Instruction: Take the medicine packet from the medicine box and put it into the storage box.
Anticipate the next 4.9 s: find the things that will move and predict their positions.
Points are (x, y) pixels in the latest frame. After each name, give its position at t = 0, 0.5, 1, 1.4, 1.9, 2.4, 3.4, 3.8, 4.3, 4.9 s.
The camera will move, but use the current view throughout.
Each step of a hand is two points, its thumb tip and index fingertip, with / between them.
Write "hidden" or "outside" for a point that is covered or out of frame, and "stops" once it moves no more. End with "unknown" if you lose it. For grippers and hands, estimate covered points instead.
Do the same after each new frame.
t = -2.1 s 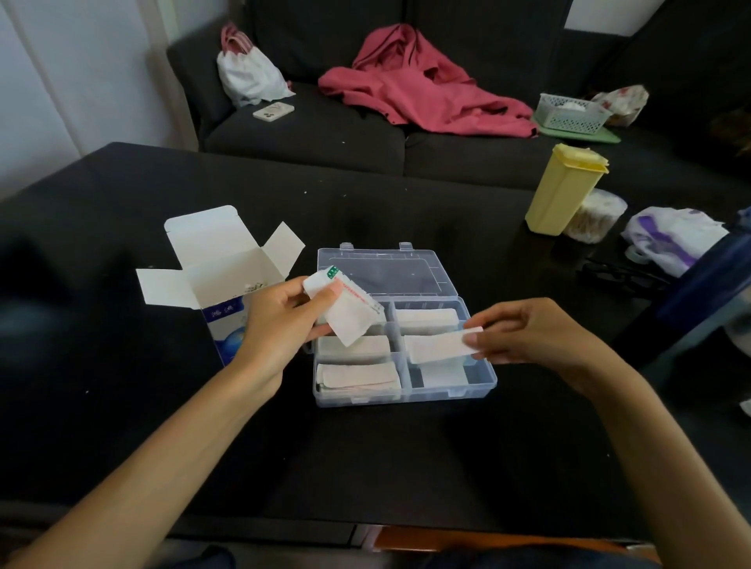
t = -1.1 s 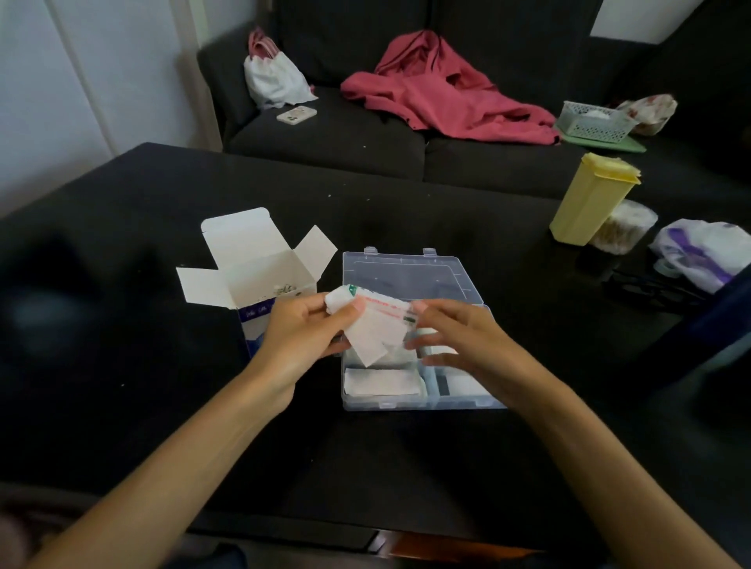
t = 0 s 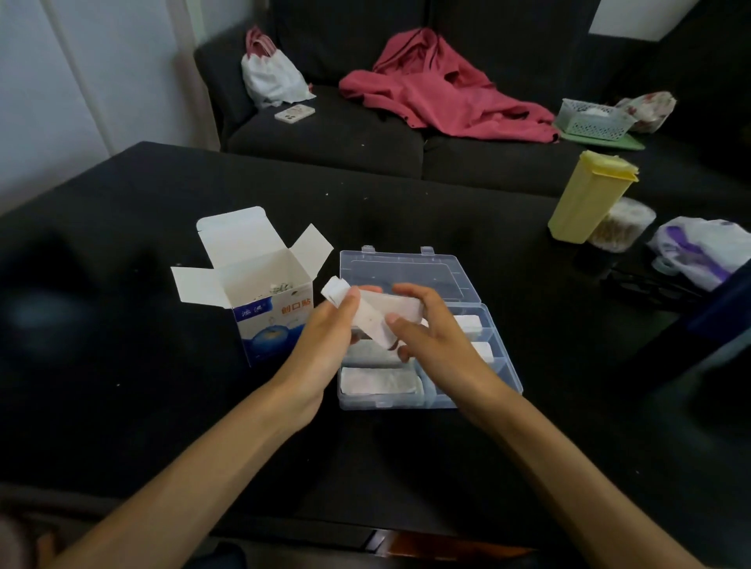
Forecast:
small bunch of white medicine packets: (377, 312) (392, 316) (390, 332) (381, 360) (372, 384) (380, 384) (383, 385) (384, 384) stops
left hand: (354, 285)/(378, 286) (375, 282)/(381, 271) (371, 339)/(383, 296) (354, 356)/(368, 311) (365, 372)/(374, 358) (370, 375)/(372, 355) (368, 369)/(375, 362) (372, 372)/(370, 359) (220, 263)/(208, 237) (243, 301)/(248, 252)
right hand: (389, 310)/(395, 281) (389, 318)/(388, 300) (394, 328)/(389, 308) (384, 356)/(384, 339) (375, 372)/(373, 362) (387, 367)/(384, 348) (405, 363)/(415, 354) (406, 364)/(414, 362) (324, 295)/(305, 245) (292, 330)/(279, 308)

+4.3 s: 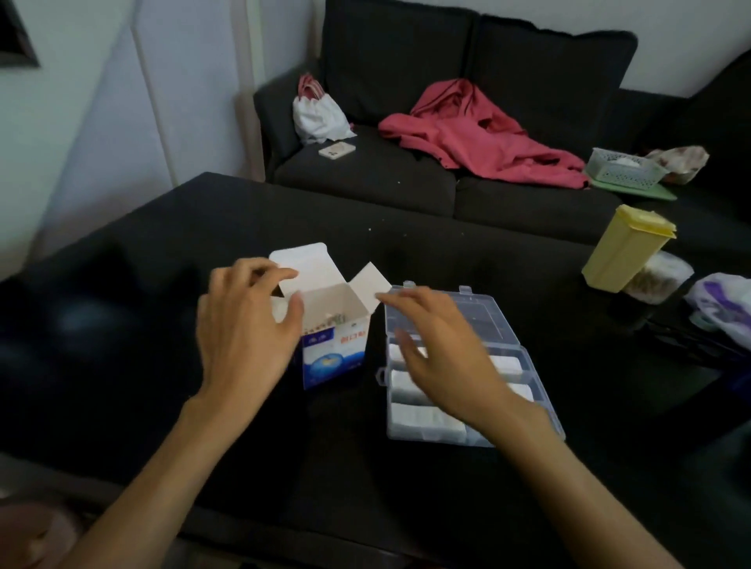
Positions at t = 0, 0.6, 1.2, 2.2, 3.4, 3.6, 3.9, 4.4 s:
white and blue cardboard medicine box: (329, 324) (340, 339) (337, 319) (331, 324) stops
bunch of white and green medicine packets: hidden hidden hidden (394, 312) (438, 346) (454, 350) (461, 341) (451, 341)
left hand: (297, 295)/(288, 271) (318, 331)/(327, 289) (310, 326)/(312, 305) (369, 290)/(369, 297) (431, 326)/(426, 328) (443, 333)/(441, 337) (455, 327)/(447, 322) (443, 331)/(439, 329)
right hand: (388, 331)/(374, 285) (359, 361)/(346, 340) (323, 342)/(311, 325) (399, 323)/(384, 328) (480, 404)/(476, 403) (479, 349)/(483, 348) (477, 350)/(490, 341) (504, 358)/(500, 347)

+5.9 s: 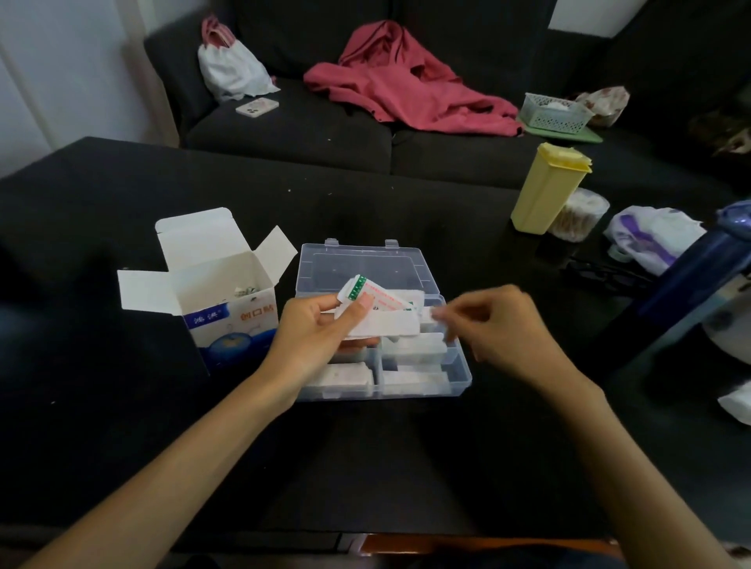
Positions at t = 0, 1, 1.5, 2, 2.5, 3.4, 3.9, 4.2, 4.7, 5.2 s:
bunch of white and green medicine packets: (379, 310) (386, 324) (355, 294) (357, 295) (363, 300) (398, 320) (394, 322) (391, 317) (378, 314) (376, 304)
single white medicine packet: hidden (409, 281) (415, 373) (406, 376) (409, 377) (417, 376) stops
white medicine packet: hidden hidden hidden hidden hidden hidden (442, 273) (426, 295) (419, 324) (442, 257)
left hand: (372, 298)/(373, 293) (375, 311)/(379, 309) (343, 283)/(341, 279) (345, 284)/(343, 280) (353, 289)/(350, 285) (392, 312)/(394, 303) (388, 316)/(389, 307) (387, 312)/(387, 304) (368, 287)/(372, 309) (368, 291)/(360, 278)
right hand: (427, 307)/(427, 314) (423, 295)/(421, 284) (417, 364)/(405, 356) (422, 357)/(413, 380) (417, 344)/(399, 376) (429, 304)/(431, 307) (453, 277)/(443, 287) (429, 296)/(434, 289) (427, 332)/(423, 325) (458, 269)/(452, 266)

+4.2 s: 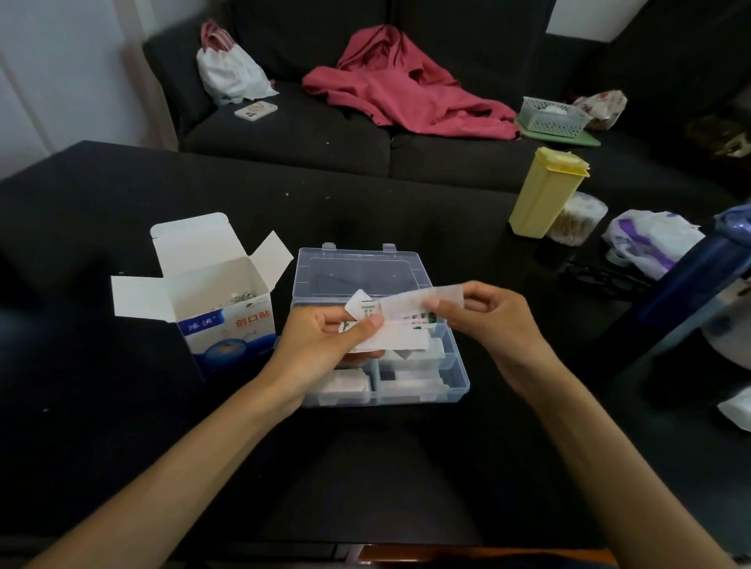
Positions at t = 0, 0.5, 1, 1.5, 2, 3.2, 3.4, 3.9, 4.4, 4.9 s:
bunch of white and green medicine packets: (387, 324) (374, 321) (372, 310) (368, 311) (349, 300) (362, 306) (376, 324) (378, 314) (364, 298) (383, 311)
white medicine packet: (422, 302) (415, 331) (438, 264) (412, 301) (414, 309) (415, 382) (415, 382) (415, 382) hidden hidden
single white medicine packet: hidden hidden hidden hidden hidden hidden hidden (417, 332) (412, 380) (413, 383)
left hand: (383, 318)/(383, 311) (364, 293)/(369, 315) (365, 297)/(357, 284) (374, 301)/(370, 286) (358, 289)/(354, 276) (361, 294)/(354, 290) (387, 312)/(384, 306) (384, 330)/(388, 313) (353, 306)/(350, 294) (378, 314)/(374, 304)
right hand: (426, 302)/(431, 295) (423, 339)/(419, 332) (455, 275)/(449, 272) (413, 311)/(428, 297) (431, 308)/(423, 293) (413, 334)/(418, 327) (399, 318)/(405, 313) (430, 324)/(432, 322) (414, 366)/(422, 364) (427, 288)/(430, 298)

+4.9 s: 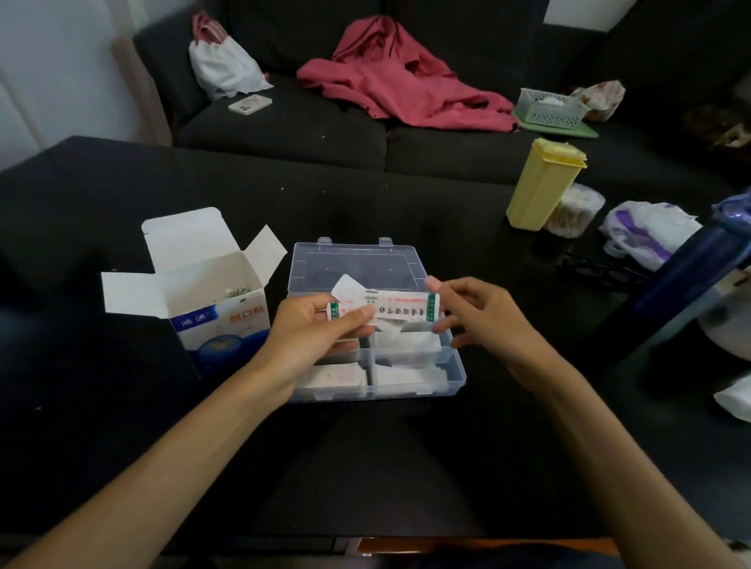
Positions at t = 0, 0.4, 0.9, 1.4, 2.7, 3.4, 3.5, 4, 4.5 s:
bunch of white and green medicine packets: (378, 305) (371, 308) (348, 292) (351, 294) (357, 303) (419, 331) (410, 341) (414, 374) (405, 372)
single white medicine packet: hidden (421, 298) (402, 344) stops
left hand: (373, 308)/(369, 298) (378, 311)/(374, 302) (344, 289)/(338, 283) (348, 292)/(340, 285) (356, 299)/(355, 292) (396, 336)/(399, 325) (400, 337)/(399, 319) (394, 368)/(411, 361) (383, 336)/(381, 336)
right hand: (422, 281)/(426, 291) (425, 306)/(419, 303) (435, 343)/(420, 338) (439, 322)/(407, 322) (413, 358)/(413, 352) (438, 327)/(441, 324) (432, 333)/(435, 328) (465, 307)/(460, 300) (418, 360)/(414, 358)

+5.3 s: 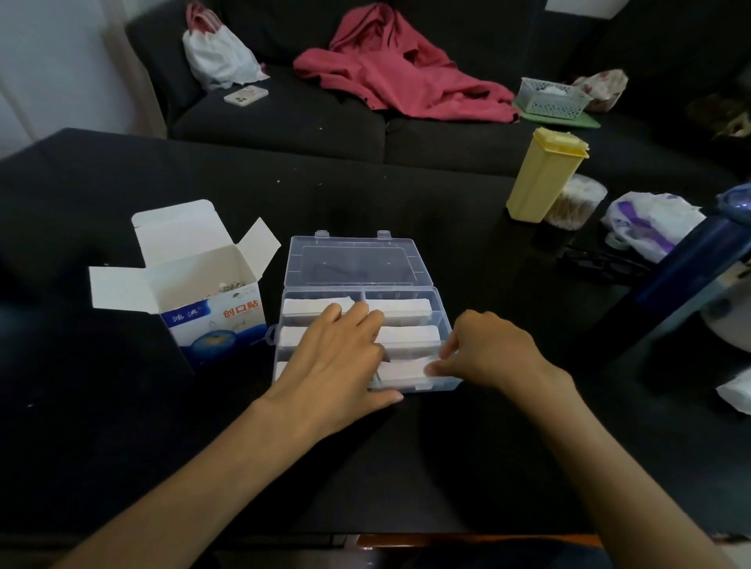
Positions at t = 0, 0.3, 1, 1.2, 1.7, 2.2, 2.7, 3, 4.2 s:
white and blue cardboard medicine box: (203, 292) (203, 292) (203, 292) (203, 292) (182, 317) (173, 300) (172, 295) (166, 296) (182, 303)
left hand: (416, 385)/(395, 341) (412, 379)/(393, 345) (413, 357)/(379, 331) (238, 260)/(230, 256) (142, 299)/(134, 281) (141, 298)/(148, 294) (110, 260)/(125, 267) (111, 263)/(128, 270) (116, 271)/(81, 224)
right hand: (423, 365)/(442, 349) (422, 347)/(429, 337) (405, 319)/(416, 323) (348, 286)/(351, 275) (278, 358)/(224, 322) (200, 307)/(184, 292) (171, 331)/(183, 299) (174, 322)/(175, 295) (202, 255)/(194, 263)

